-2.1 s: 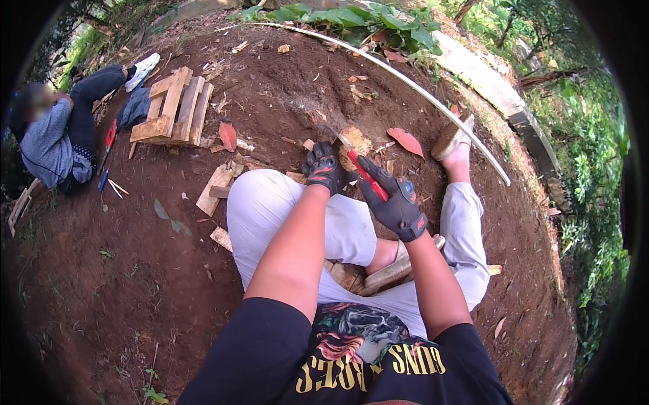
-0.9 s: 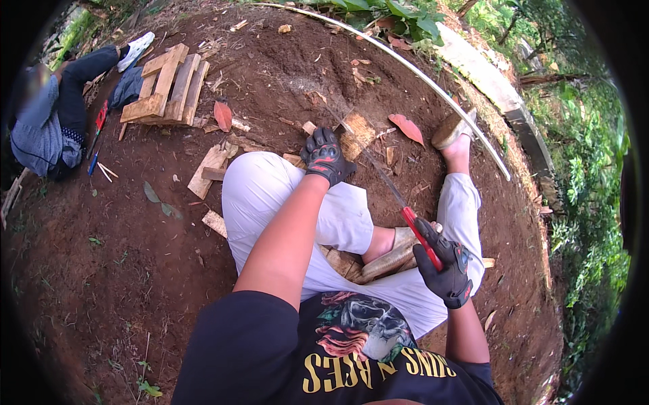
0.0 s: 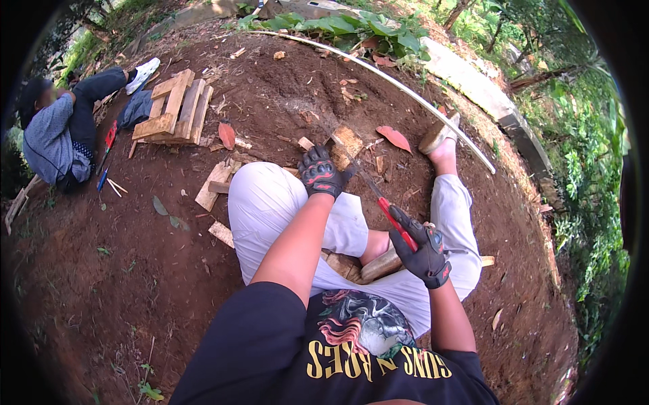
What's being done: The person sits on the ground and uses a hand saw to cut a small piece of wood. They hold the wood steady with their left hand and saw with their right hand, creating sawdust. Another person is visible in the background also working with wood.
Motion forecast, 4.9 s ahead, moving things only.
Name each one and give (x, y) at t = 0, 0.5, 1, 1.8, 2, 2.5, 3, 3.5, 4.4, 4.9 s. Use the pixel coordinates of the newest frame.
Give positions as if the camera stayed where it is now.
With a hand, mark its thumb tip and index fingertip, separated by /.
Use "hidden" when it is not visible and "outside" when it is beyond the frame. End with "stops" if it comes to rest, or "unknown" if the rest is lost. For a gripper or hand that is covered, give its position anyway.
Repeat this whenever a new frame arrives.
red-handled hand saw: (369, 182) (366, 171) (342, 144) (340, 146) (375, 183) (328, 129) (362, 173) (367, 183) (376, 192) (312, 123)
left hand: (351, 170)/(319, 145) (349, 168)/(319, 150) (350, 171)/(318, 151) (346, 170)/(318, 150) (348, 169)/(317, 148) (343, 170)/(316, 151) (344, 167)/(315, 151) (340, 165)/(311, 151) (339, 168)/(310, 149) (325, 165)/(310, 157)
right hand: (396, 237)/(396, 211) (396, 229)/(396, 201) (372, 189)/(368, 165) (366, 191)/(361, 167) (409, 238)/(406, 213) (340, 179)/(339, 156) (381, 225)/(376, 202) (395, 239)/(394, 221) (407, 245)/(404, 227) (328, 172)/(324, 150)

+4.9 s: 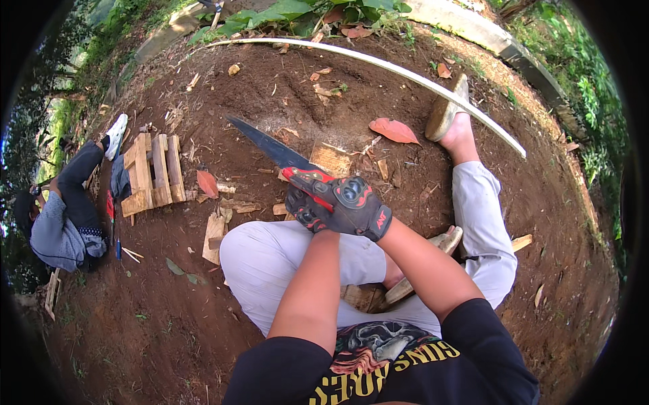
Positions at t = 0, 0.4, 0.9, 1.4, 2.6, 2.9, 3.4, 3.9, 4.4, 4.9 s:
red-handled hand saw: (284, 156) (381, 215) (294, 165) (316, 171) (309, 168) (378, 216) (312, 171) (302, 163) (373, 223) (267, 137)
left hand: (323, 183)/(304, 177) (336, 182)/(303, 172) (340, 185)/(311, 173) (340, 183)/(309, 174) (333, 181)/(306, 172) stops
right hand: (320, 209)/(306, 186) (428, 275)/(421, 256) (346, 210)/(332, 182) (361, 223)/(344, 197) (355, 223)/(342, 199) (421, 272)/(417, 256) (356, 231)/(344, 207) (341, 224)/(331, 202) (409, 285)/(403, 266) (281, 179)/(269, 152)

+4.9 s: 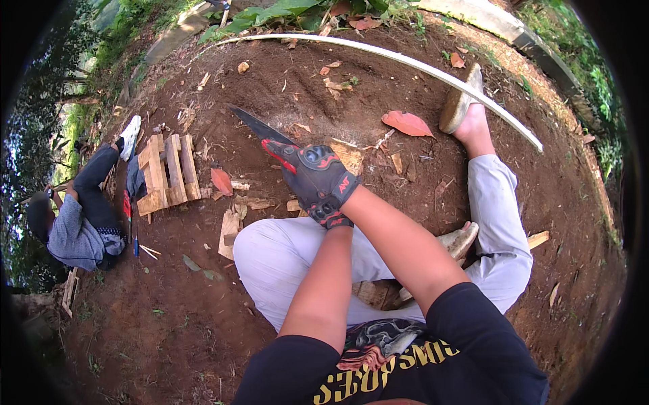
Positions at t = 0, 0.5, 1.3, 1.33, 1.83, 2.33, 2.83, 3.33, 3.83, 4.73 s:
red-handled hand saw: (270, 137) (375, 227) (395, 226) (394, 225) (291, 156) (347, 190) (367, 195) (283, 146) (401, 225) (403, 222)
right hand: (287, 178)/(273, 152) (420, 288)/(410, 274) (443, 291)/(440, 280) (444, 292)/(441, 281) (333, 199)/(318, 177) (400, 250)/(390, 234) (412, 255)/(407, 243) (323, 192)/(307, 168) (448, 287)/(438, 272) (453, 286)/(447, 275)

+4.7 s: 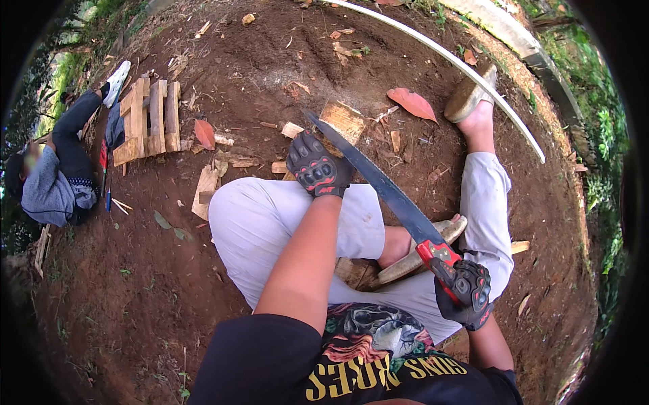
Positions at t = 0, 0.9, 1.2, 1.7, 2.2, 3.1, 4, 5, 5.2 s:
red-handled hand saw: (400, 204) (400, 205) (311, 121) (381, 194) (315, 123) (310, 121) (378, 241) (307, 108) (303, 108)
left hand: (338, 148)/(304, 131) (348, 149)/(312, 128) (338, 140)/(317, 130) (370, 144)/(329, 121) (363, 141)/(329, 124) (355, 139)/(332, 118) (338, 182)/(306, 119) (334, 141)/(326, 118) (331, 144)/(330, 120)
right hand: (440, 279)/(436, 266) (436, 287)/(432, 274) (345, 179)/(340, 164) (428, 288)/(422, 252) (347, 166)/(338, 131) (335, 171)/(318, 130) (392, 312)/(391, 287) (312, 157)/(297, 121) (310, 158)/(299, 122)

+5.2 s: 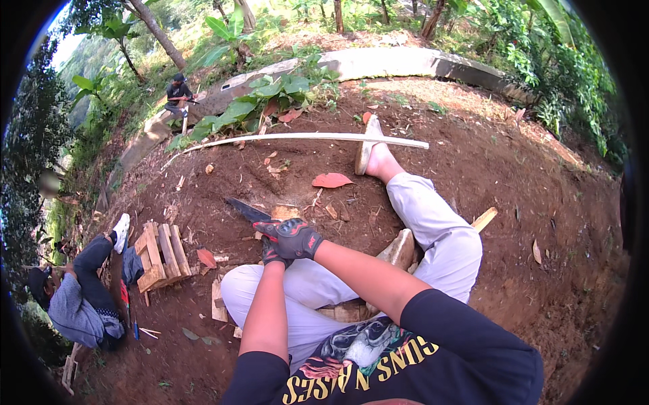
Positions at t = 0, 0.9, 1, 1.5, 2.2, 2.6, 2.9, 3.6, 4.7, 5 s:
red-handled hand saw: (255, 216) (300, 254) (296, 244) (259, 218) (289, 247) (247, 217) (311, 247) (253, 217) (243, 216) (300, 244)
left hand: (295, 238)/(287, 222) (305, 248)/(270, 225) (311, 249)/(276, 227) (311, 242)/(291, 217) (294, 250)/(267, 230) (308, 243)/(283, 221) (300, 243)/(272, 220) (306, 241)/(283, 221) (306, 244)/(281, 221) (298, 244)/(269, 225)
right hand: (272, 244)/(257, 226) (331, 288)/(311, 265) (329, 275)/(312, 254) (284, 242)/(269, 224) (327, 277)/(306, 257) (271, 237)/(257, 222) (351, 280)/(336, 260) (275, 241)/(262, 224) (269, 238)/(256, 223) (341, 275)/(325, 254)

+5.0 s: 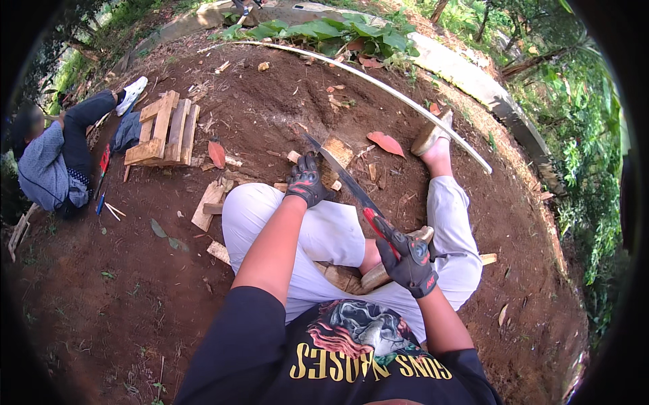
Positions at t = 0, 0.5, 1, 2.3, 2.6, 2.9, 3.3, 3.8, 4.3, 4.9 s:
red-handled hand saw: (358, 193) (329, 155) (372, 199) (380, 228) (379, 224) (394, 205) (377, 219) (314, 142) (325, 150) (345, 171)
left hand: (329, 188)/(310, 154) (337, 192)/(317, 157) (342, 197)/(312, 154) (338, 194)/(313, 156) (335, 193)/(310, 156) (337, 193)/(312, 154) (336, 194)/(309, 156) (329, 188)/(314, 156) (336, 189)/(315, 154) (340, 195)/(314, 156)
right hand: (380, 245)/(379, 218) (348, 191)/(343, 171) (398, 254)/(397, 229) (409, 291)/(412, 270) (408, 283)/(411, 260) (418, 265)/(422, 241) (399, 281)/(401, 261) (331, 173)/(326, 150) (342, 189)/(340, 164) (371, 214)/(367, 193)

